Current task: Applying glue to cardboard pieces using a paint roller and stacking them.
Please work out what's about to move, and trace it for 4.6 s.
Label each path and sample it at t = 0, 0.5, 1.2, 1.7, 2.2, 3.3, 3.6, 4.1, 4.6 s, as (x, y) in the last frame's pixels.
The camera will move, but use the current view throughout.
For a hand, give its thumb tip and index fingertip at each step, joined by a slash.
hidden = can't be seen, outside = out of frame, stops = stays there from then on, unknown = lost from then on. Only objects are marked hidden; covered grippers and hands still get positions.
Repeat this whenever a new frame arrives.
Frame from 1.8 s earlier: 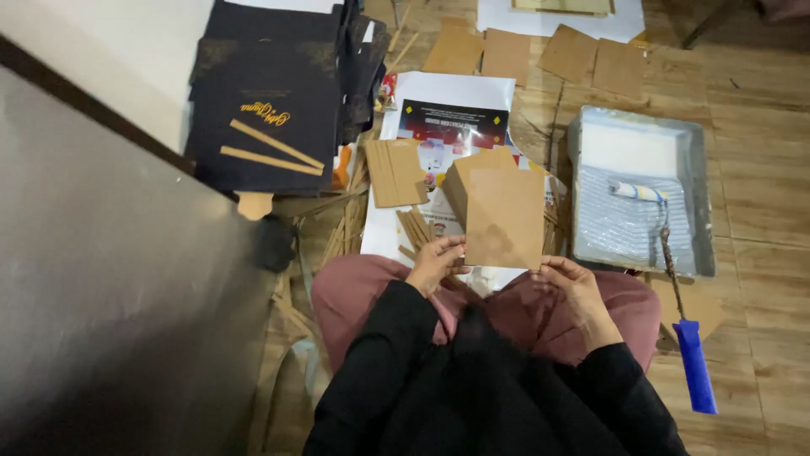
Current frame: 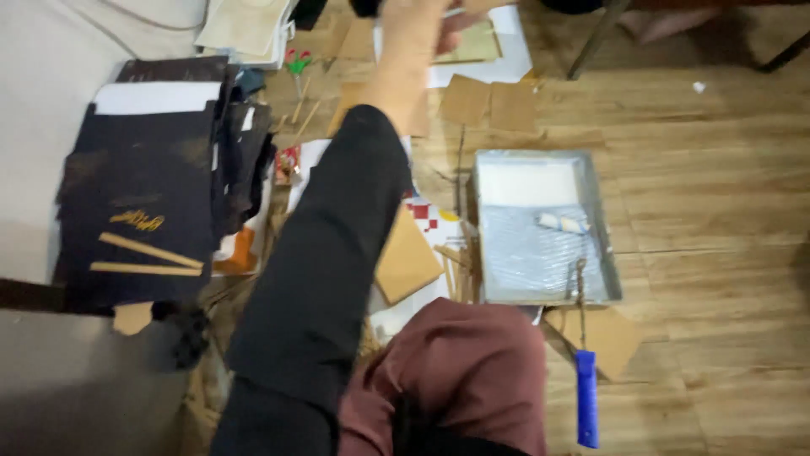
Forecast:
brown cardboard sheet: (483, 5) (344, 99) (345, 268) (334, 269) (322, 260) (347, 276) (343, 280) (363, 289) (380, 292)
thick stack of cardboard sheets: (405, 257) (405, 257) (405, 257) (405, 257) (385, 286) (379, 266) stops
left hand: outside (294, 121)/(292, 114) (304, 297)/(311, 292) (299, 305)/(306, 295) (301, 304)/(304, 296) (313, 313)/(318, 306) (309, 316)/(313, 309) (329, 324)/(334, 316) (340, 329)/(347, 320)

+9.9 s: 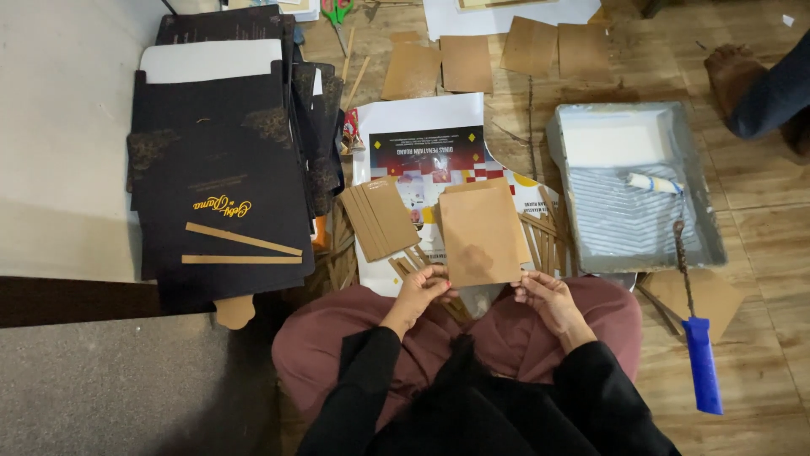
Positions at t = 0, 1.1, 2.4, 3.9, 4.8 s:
paint roller with blue handle: (683, 271) (683, 271) (691, 262) (656, 238) (658, 268)
brown cardboard sheet: (481, 236) (422, 88) (346, 58) stops
left hand: (450, 283)/(453, 271) (413, 248)/(438, 248) (447, 266)/(449, 267) (449, 273)/(452, 276) (460, 274)/(464, 274)
right hand: (524, 281)/(521, 275) (461, 123)/(461, 116) (671, 278)/(696, 262) (677, 261)/(659, 233) (651, 292)/(660, 272)

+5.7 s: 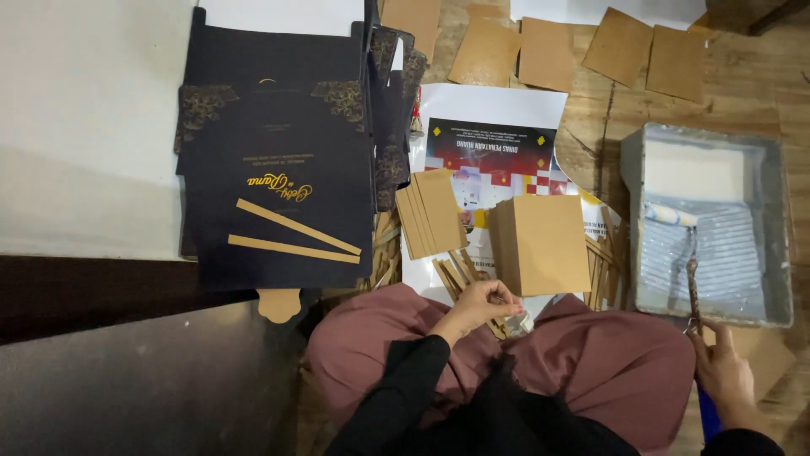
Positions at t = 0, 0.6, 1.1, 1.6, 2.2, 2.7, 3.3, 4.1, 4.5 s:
paint roller with blue handle: (695, 310) (700, 311) (730, 324) (648, 368) (612, 305) (630, 388) (628, 302) (594, 300) (624, 402)
left hand: (520, 310)/(510, 306) (520, 301)/(521, 308) (513, 298)/(507, 311) (509, 309)/(508, 310) (506, 309)/(505, 303) (499, 296)/(499, 292) (491, 292)/(494, 289) (454, 266)/(459, 261) (456, 267)/(460, 262)
right hand: (693, 336)/(703, 327) (698, 337)/(710, 319) (728, 356)/(728, 321) (673, 431)/(664, 375) (629, 356)/(614, 310) outside/(638, 403) (642, 364)/(630, 312) (616, 370)/(605, 312) outside/(637, 420)

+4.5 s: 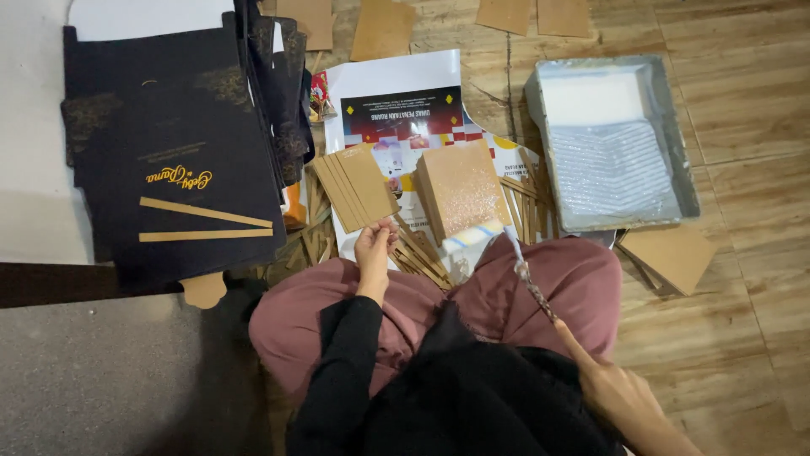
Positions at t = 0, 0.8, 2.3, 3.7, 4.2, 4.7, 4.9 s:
paint roller with blue handle: (547, 309) (541, 231) (525, 247) (645, 226) (637, 223) stops
left hand: (386, 228)/(389, 223) (384, 231)/(386, 222) (383, 230)/(385, 222) (411, 237)/(416, 228) (455, 255)/(439, 227) (465, 258)/(436, 225) (457, 259)/(436, 231)
right hand: (584, 376)/(560, 322) (566, 273)/(545, 234) (557, 295)/(535, 251) (644, 252)/(653, 226) (529, 221)/(522, 213) (512, 227)/(505, 221) (513, 234)/(512, 225)

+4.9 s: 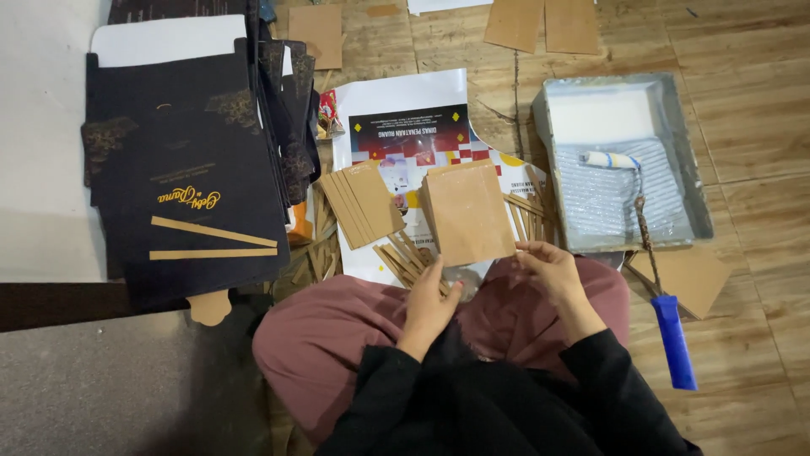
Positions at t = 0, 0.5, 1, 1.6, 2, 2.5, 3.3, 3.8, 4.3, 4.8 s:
paint roller with blue handle: (648, 247) (648, 247) (648, 247) (648, 247) (647, 245) (660, 254) (510, 247) (557, 334) (509, 252) (573, 330)
brown cardboard sheet: (471, 214) (472, 192) (440, 27) stops
left hand: (461, 282)/(440, 253) (437, 272)/(414, 239) (402, 269)/(379, 244) (413, 274)/(395, 245) (417, 277)/(403, 250) (418, 277)/(407, 251) (421, 280)/(409, 252) (417, 274)/(408, 250) stops
right hand: (518, 257)/(518, 247) (516, 229)/(516, 220) (532, 90)/(522, 76) (673, 258)/(682, 250) (659, 279)/(665, 293) (680, 295)/(668, 286) (541, 298)/(522, 260) (597, 406)/(575, 349) (544, 313)/(528, 264) (607, 402)/(591, 346)

